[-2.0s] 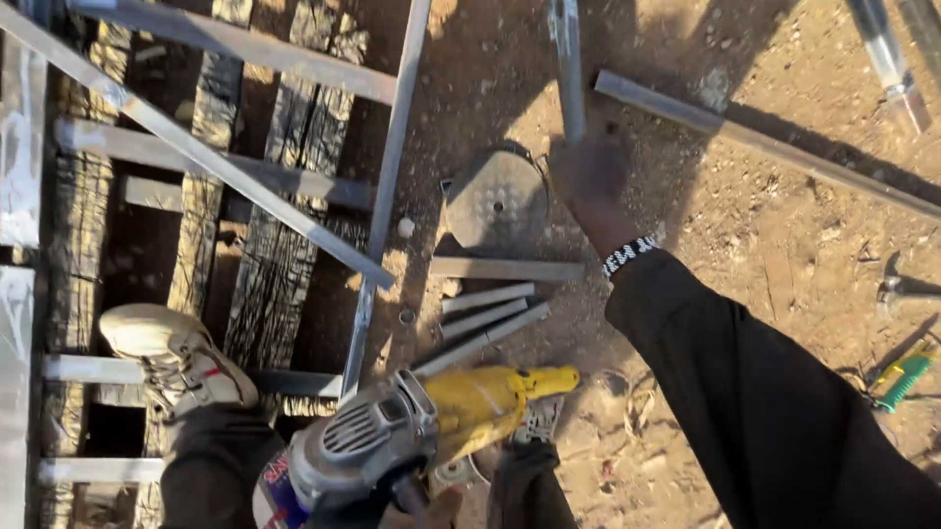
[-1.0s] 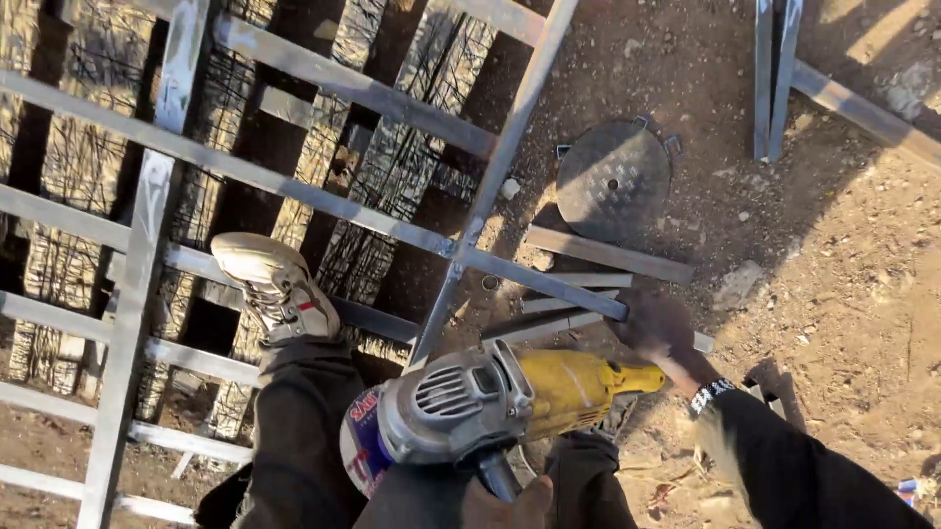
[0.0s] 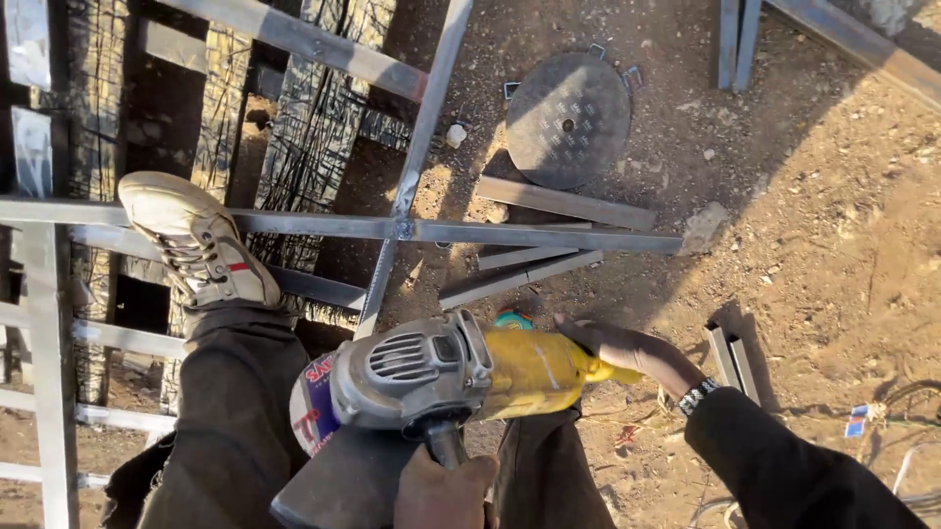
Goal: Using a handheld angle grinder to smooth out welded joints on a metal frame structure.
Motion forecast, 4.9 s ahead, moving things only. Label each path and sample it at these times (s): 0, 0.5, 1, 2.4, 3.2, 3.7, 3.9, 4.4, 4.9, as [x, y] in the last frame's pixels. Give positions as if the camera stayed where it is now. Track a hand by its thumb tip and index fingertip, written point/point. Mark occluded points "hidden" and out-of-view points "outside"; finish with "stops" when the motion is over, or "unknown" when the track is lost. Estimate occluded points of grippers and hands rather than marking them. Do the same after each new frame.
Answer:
yellow angle grinder: [463, 375] [482, 367] [493, 377] [512, 353] [506, 354] [516, 352] [517, 350] [518, 360] [501, 348]
long welded square steel tube: [338, 225] [345, 222] [388, 236] stops
left hand: [531, 469]/[475, 450] [529, 473]/[492, 451] [509, 466]/[484, 447] [457, 369]/[444, 389] [447, 381]/[437, 389] [457, 368]/[442, 375] [456, 366]/[443, 370] [458, 368]/[447, 384] [441, 364]/[428, 372]
right hand: [573, 303]/[579, 316] [519, 231]/[516, 256] [574, 353]/[552, 379] [618, 443]/[602, 447] [617, 447]/[597, 448] [625, 455]/[603, 455] [622, 453]/[603, 466] [620, 453]/[604, 470] [605, 450]/[591, 448]

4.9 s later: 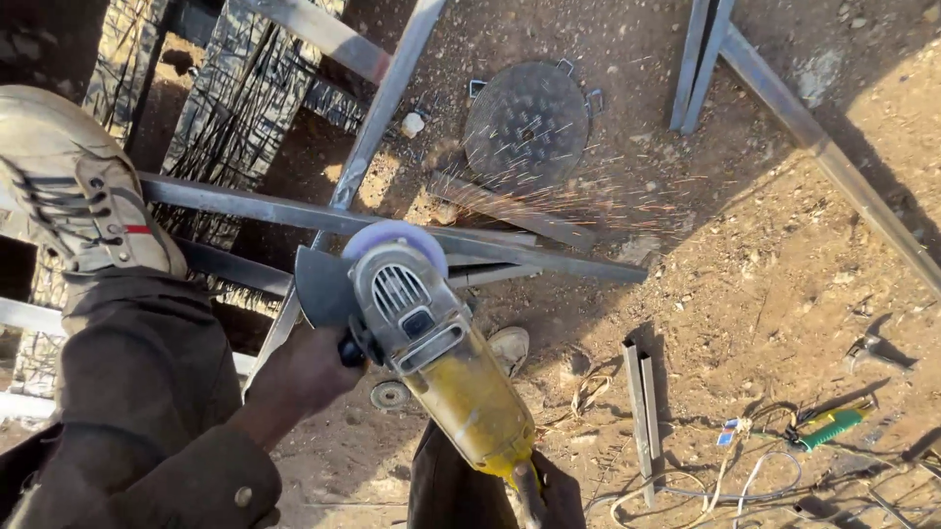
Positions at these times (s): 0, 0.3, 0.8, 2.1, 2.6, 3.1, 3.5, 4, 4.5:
yellow angle grinder: [434, 353] [430, 351] [459, 367] [474, 343] [536, 318] [423, 333] [418, 393] [452, 383] [452, 362]
left hand: [367, 367]/[352, 373] [366, 359]/[347, 374] [395, 365]/[382, 379] [418, 346]/[402, 369] [442, 317]/[434, 323] [394, 410]/[353, 407] [442, 447]/[411, 469] [389, 457]/[380, 450] [396, 383]/[392, 381]
right hand: [522, 463]/[508, 458] [516, 463]/[505, 453] [528, 474]/[526, 466] [574, 453]/[556, 461] [653, 418]/[641, 489] [567, 332]/[561, 391] [561, 245]/[534, 256] [573, 447]/[536, 460] [562, 459]/[553, 452]

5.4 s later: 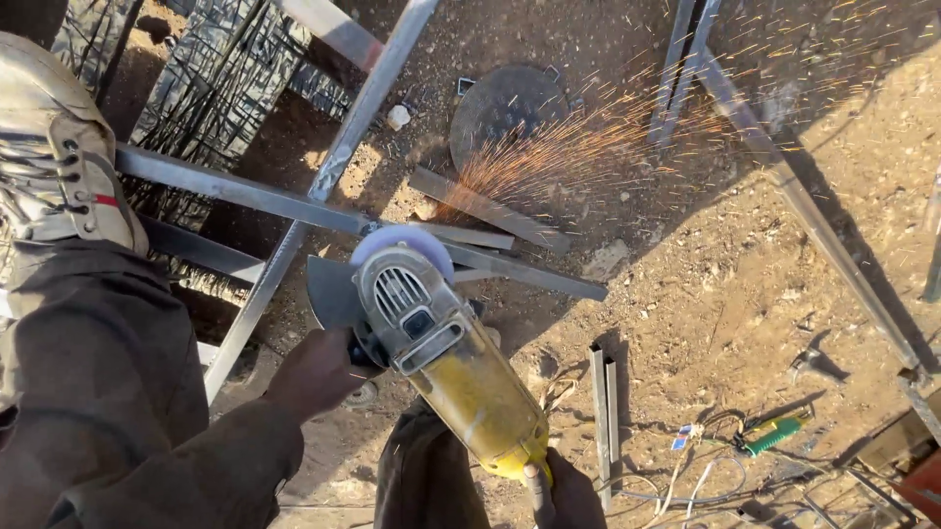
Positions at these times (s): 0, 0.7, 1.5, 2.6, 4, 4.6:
yellow angle grinder: [434, 353] [434, 355] [433, 345] [414, 332] [396, 354] [391, 357]
left hand: [398, 351]/[372, 368] [396, 354]/[381, 352] [392, 340]/[373, 366] [372, 330]/[344, 373] [345, 352]/[321, 383] [340, 363]/[313, 384]
right hand: [531, 457]/[528, 459] [533, 459]/[533, 450] [536, 451]/[531, 467] [524, 444]/[521, 449] [495, 451]/[476, 448] [483, 464]/[475, 482]

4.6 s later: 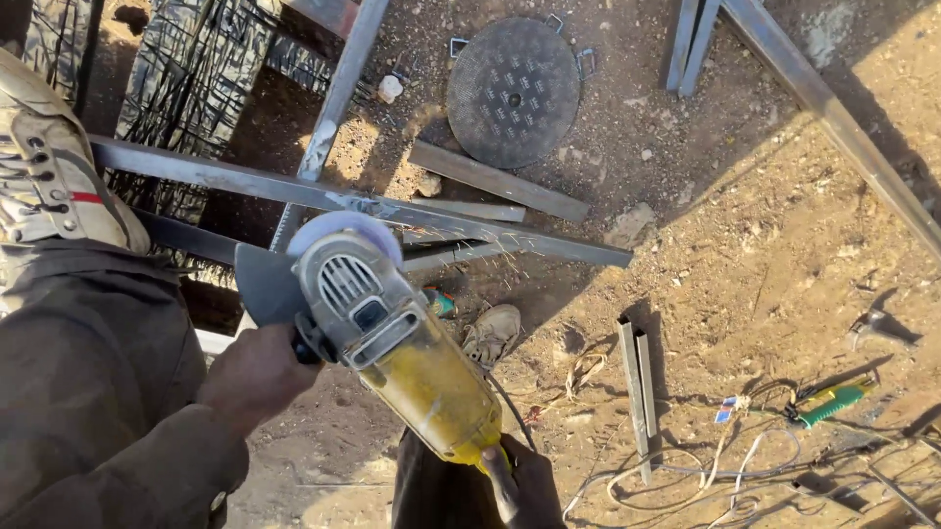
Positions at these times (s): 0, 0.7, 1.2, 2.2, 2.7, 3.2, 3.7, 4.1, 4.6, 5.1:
yellow angle grinder: [385, 341] [452, 304] [414, 299] [520, 307] [378, 354] [447, 369] [438, 340] [429, 332] [425, 332] [418, 332]
left hand: [328, 350]/[303, 373] [414, 338]/[392, 349] [382, 328]/[372, 350] [461, 331]/[434, 337] [387, 444]/[371, 451] [381, 443]/[367, 441] [390, 362]/[373, 372] [384, 352]/[370, 369] [376, 353]/[360, 370] [373, 342]/[355, 362]
right hand: [489, 448]/[485, 465] [584, 396]/[581, 377] [558, 363]/[560, 353] [623, 396]/[606, 432] [566, 219]/[547, 225] [572, 414]/[548, 443] [562, 426]/[555, 420] [555, 432]/[551, 422] [545, 433]/[539, 433] [543, 431]/[538, 432]

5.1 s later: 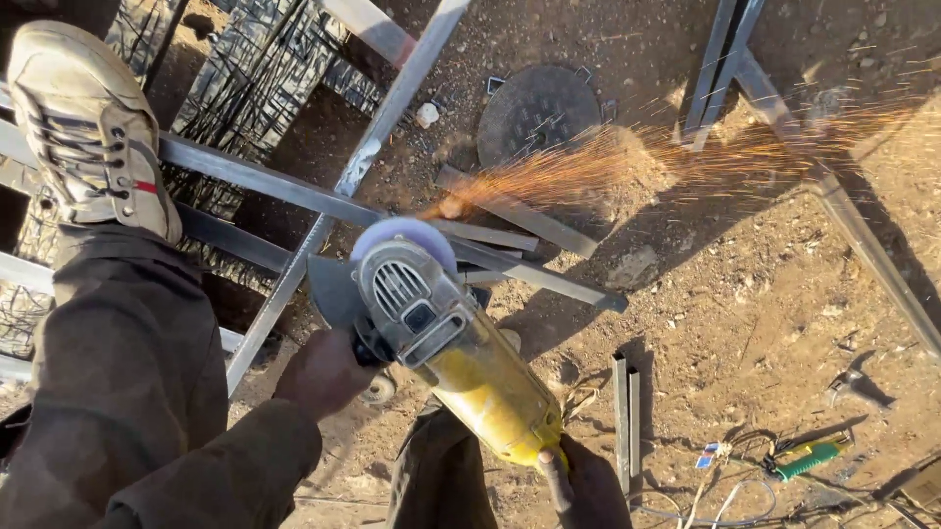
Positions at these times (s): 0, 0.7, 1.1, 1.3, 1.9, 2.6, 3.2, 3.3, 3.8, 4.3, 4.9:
yellow angle grinder: [438, 341] [430, 330] [459, 343] [452, 338] [444, 333] [479, 359] [445, 342] [472, 349] [413, 328] [472, 368] [468, 342]
left hand: [399, 345]/[378, 363] [385, 345]/[365, 369] [406, 334]/[380, 368] [401, 328]/[379, 361] [403, 322]/[372, 368] [434, 345]/[406, 365] [396, 353]/[383, 367] [417, 348]/[396, 365] [362, 328]/[354, 344] [428, 363]/[420, 366] [426, 344]/[411, 350]
right hand: [549, 447]/[540, 448] [545, 435]/[532, 417] [553, 449]/[534, 459] [550, 445]/[535, 449] [549, 446]/[535, 444] [559, 469]/[542, 472] [548, 432]/[543, 426] [557, 444]/[549, 444] [516, 423]/[514, 403] [563, 473]/[557, 470] [565, 440]/[557, 441]

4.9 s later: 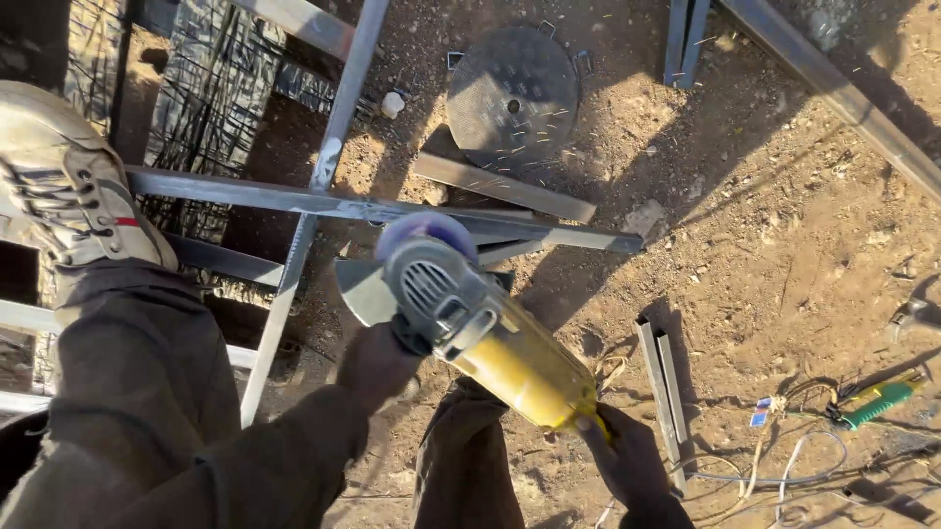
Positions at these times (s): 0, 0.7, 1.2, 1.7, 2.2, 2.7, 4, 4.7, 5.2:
yellow angle grinder: [468, 332] [379, 321] [426, 366] [420, 344] [424, 328] [421, 327] [403, 331] [422, 339] [420, 339]
left hand: [425, 340]/[412, 348] [339, 427]/[345, 418] [410, 463]/[422, 455] [375, 396]/[350, 402] [374, 360]/[358, 370] [378, 350]/[363, 371] [357, 346]/[336, 368] [368, 356]/[350, 375] [382, 337]/[363, 368]
right hand: [579, 418]/[574, 420] [545, 258]/[518, 290] [534, 256]/[530, 272] [564, 422]/[548, 433] [547, 419]/[542, 437] [548, 422]/[538, 435] [537, 421]/[541, 418] [543, 438]/[538, 450] [545, 446]/[540, 443]

